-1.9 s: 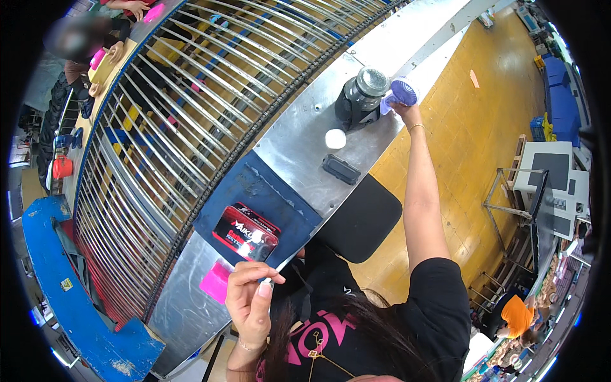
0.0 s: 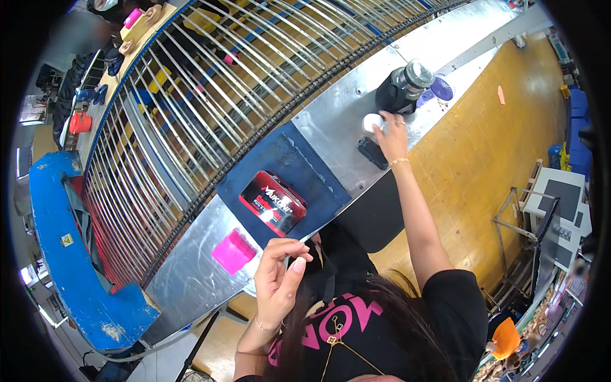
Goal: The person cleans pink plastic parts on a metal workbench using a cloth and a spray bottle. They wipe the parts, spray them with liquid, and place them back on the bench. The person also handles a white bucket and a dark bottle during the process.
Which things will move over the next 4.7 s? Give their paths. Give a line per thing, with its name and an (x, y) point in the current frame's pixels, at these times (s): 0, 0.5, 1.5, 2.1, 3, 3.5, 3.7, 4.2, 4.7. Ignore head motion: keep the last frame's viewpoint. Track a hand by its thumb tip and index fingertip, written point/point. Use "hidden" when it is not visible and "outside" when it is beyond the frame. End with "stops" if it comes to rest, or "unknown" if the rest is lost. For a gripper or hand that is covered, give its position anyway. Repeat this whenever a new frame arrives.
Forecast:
small white earbud case: (372, 123) (408, 126) (415, 113) stops
water bottle in black sleeve: (402, 88) (402, 88) (436, 102) (452, 260) (453, 230) (457, 228) (453, 227) (451, 205) (444, 203)
left hand: (302, 261)/(298, 246) (274, 277)/(270, 264) (311, 306)/(307, 287) (333, 302)/(330, 286) (388, 289)/(379, 277) (417, 217)/(412, 207) (416, 178)/(413, 172) (381, 178)/(379, 175) (380, 194)/(380, 194)
right hand: (377, 127)/(387, 115) (401, 129)/(411, 116) (448, 101)/(474, 85) (459, 265)/(478, 250) (456, 243)/(463, 228) (460, 238)/(471, 225) (457, 235)/(464, 222) (457, 215)/(463, 203) (453, 211)/(458, 202)

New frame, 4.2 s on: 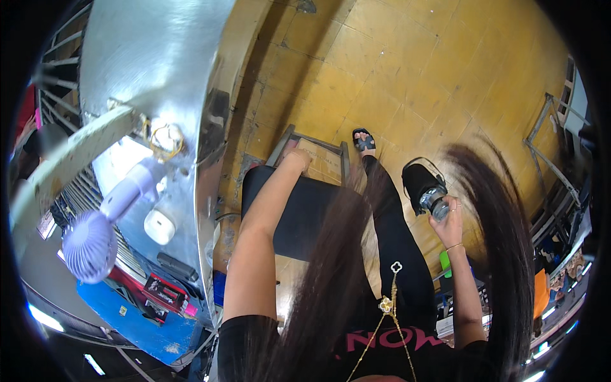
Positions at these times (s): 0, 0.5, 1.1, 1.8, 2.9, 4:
water bottle in black sleeve: (427, 190) (417, 178) (405, 163) (375, 163) (327, 168) (328, 167)
left hand: (301, 172)/(303, 162) (309, 191)/(316, 183) (297, 177)/(296, 175) (313, 172)/(312, 172) (327, 139)/(329, 139) (327, 140)/(331, 141)
right hand: (431, 216)/(444, 197) (425, 209)/(435, 194) (412, 197)/(421, 177) (392, 196)/(395, 173) (350, 197)/(342, 174) (341, 187)/(343, 164)

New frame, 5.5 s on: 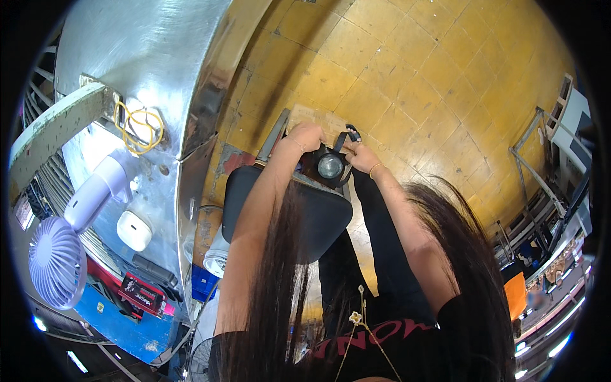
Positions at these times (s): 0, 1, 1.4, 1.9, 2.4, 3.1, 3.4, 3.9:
pink scalloped lid: (168, 310) (168, 310) (168, 310) (168, 310) (168, 310) (164, 298) (160, 303) (154, 289)
left hand: (316, 141)/(324, 141) (339, 168)/(340, 153) (338, 245)/(338, 234) (348, 294)/(346, 289) (329, 296)/(324, 292) (184, 296)/(169, 307) (184, 294)/(166, 307) (186, 295)/(169, 299)
right hand: (347, 157)/(341, 145) (360, 176)/(355, 157) (406, 199)/(406, 187) (346, 278)/(343, 270) (255, 318)/(250, 311) (178, 293)/(159, 289) (171, 305)/(151, 288) (169, 296)/(160, 291)

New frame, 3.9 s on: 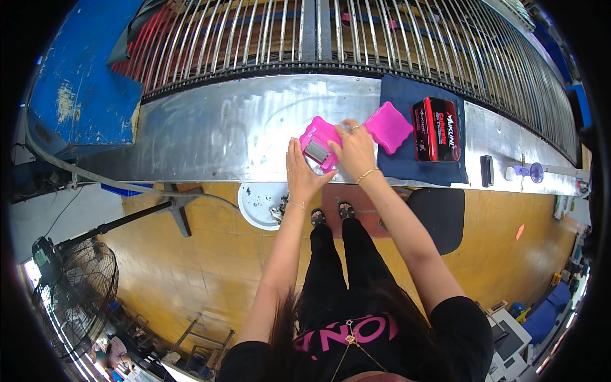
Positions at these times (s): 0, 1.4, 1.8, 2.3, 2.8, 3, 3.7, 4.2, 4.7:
pink scalloped square tray: (321, 145) (314, 147) (315, 147) (312, 148) (309, 149) stops
pink two-legged plastic piece: (322, 137) (343, 106) stops
small gray squeeze bottle: (316, 152) (324, 144) (421, 165) (412, 179) (421, 178) (428, 180) (403, 176) (393, 175) (426, 180)
left hand: (334, 171)/(296, 138) (324, 175)/(286, 141) (318, 174)/(288, 139) (320, 176)/(286, 139) (316, 176)/(285, 140) (316, 173)/(285, 142) (313, 164)/(286, 135) (314, 164)/(286, 136) unknown
right hand: (332, 143)/(339, 127) (322, 155)/(333, 140) (409, 164)/(421, 157) (409, 184)/(421, 179) (420, 181)/(430, 179) (422, 184)/(432, 181) (399, 184)/(411, 179) (392, 185)/(399, 176) (431, 183)/(435, 171)

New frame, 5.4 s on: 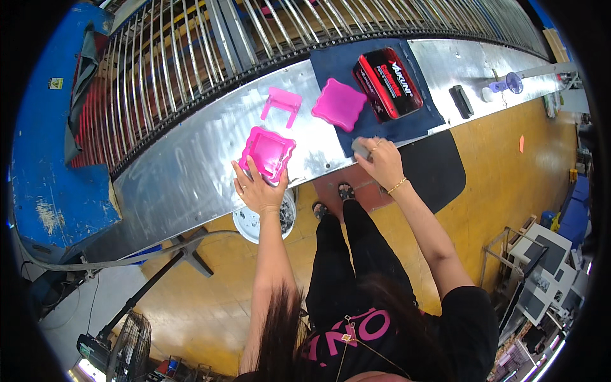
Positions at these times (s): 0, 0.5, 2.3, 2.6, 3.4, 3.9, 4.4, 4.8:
pink scalloped square tray: (267, 155) (268, 154) (433, 86) (423, 91) (349, 172) (266, 160) stops
small gray squeeze bottle: (362, 148) (370, 148) (357, 125) (357, 125) (357, 125) (354, 124) (380, 148) (363, 139)
left hand: (284, 170)/(248, 154) (285, 170)/(246, 155) (341, 214)/(323, 185) (329, 209)/(311, 184) (312, 197)/(295, 175) (240, 164)/(241, 161) (256, 173)/(230, 168) (249, 190)/(219, 189)
right hand: (358, 154)/(364, 140) (363, 154)/(365, 139) (434, 105)/(442, 89) (428, 104)/(435, 88) (375, 180)/(370, 164) (354, 136)/(359, 110) (383, 152)/(386, 133) (359, 146)/(366, 129)

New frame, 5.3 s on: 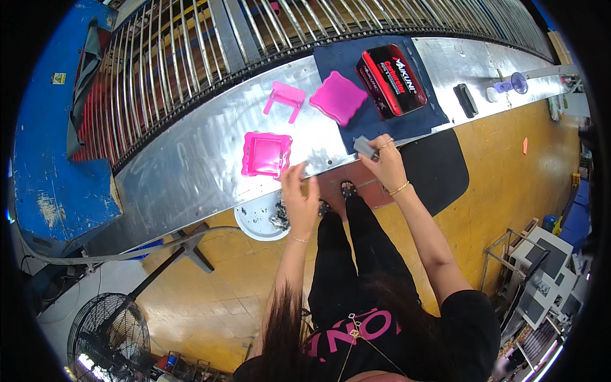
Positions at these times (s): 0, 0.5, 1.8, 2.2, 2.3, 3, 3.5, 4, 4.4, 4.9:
small gray squeeze bottle: (365, 148) (373, 141) (381, 144) (372, 132) (362, 119) (364, 114) (364, 114) hidden hidden hidden
left hand: (313, 178)/(302, 165) (349, 150)/(349, 155) (349, 146)/(346, 148) (350, 147)/(336, 144) (354, 153)/(327, 145) (325, 278)/(315, 268) (342, 283)/(329, 276) (310, 248)/(305, 244) (255, 228)/(241, 241) (293, 208)/(276, 209)
right hand: (364, 153)/(376, 143) (368, 149)/(379, 138) (375, 146)/(381, 131) (369, 137)/(376, 126) (365, 130)/(364, 120) (361, 259)/(366, 247) (371, 257)/(370, 256) (372, 214)/(378, 207) (398, 179)/(409, 167) (404, 185)/(415, 176)

